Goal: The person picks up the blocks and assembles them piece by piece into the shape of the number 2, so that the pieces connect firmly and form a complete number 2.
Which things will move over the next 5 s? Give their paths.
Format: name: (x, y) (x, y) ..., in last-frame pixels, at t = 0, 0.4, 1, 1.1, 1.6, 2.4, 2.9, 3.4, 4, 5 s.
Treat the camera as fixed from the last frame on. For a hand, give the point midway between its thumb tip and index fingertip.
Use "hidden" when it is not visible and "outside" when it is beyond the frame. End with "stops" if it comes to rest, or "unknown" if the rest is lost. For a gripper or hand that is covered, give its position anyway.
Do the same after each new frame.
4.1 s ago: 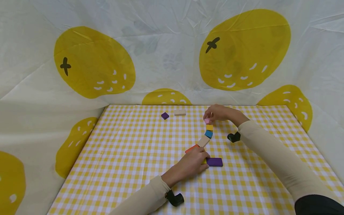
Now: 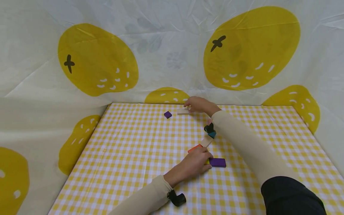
plain wooden rectangular block: (183, 112) (183, 112) (190, 113) (191, 113) (197, 114) (202, 115) stops
right hand: (190, 110) (187, 111) (196, 113) (197, 114) (203, 115) (208, 116) (208, 116) (209, 117) (209, 117) (189, 112)

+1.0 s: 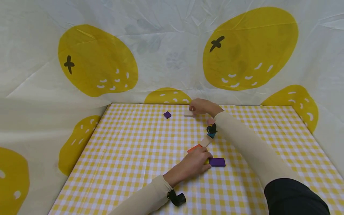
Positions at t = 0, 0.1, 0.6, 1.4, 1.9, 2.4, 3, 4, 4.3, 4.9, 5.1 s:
plain wooden rectangular block: (189, 113) (190, 114) (196, 114) (202, 115) (202, 116) stops
right hand: (196, 113) (197, 114) (202, 115) (207, 116) (208, 116) (209, 117) (209, 117) (189, 112) (180, 113) (170, 115) (172, 117)

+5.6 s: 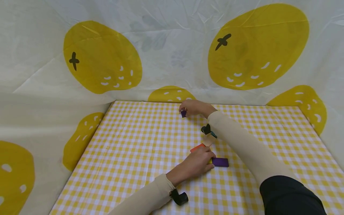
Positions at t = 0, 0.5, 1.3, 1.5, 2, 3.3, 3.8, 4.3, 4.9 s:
small purple square block: (184, 113) (190, 114) (196, 114) stops
right hand: (186, 114) (193, 115) (198, 114) stops

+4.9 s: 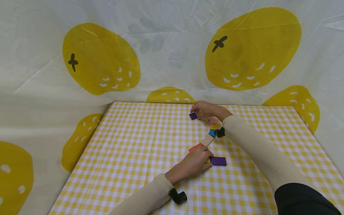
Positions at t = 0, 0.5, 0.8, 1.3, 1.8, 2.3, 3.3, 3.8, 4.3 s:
left hand: (217, 163) (217, 163) (217, 163) (217, 163) (217, 163) (217, 163) (217, 156) (190, 137) (180, 139)
right hand: (197, 115) (197, 117) (197, 118) (197, 116) (197, 117) (197, 117) (208, 112) (223, 118) (224, 121)

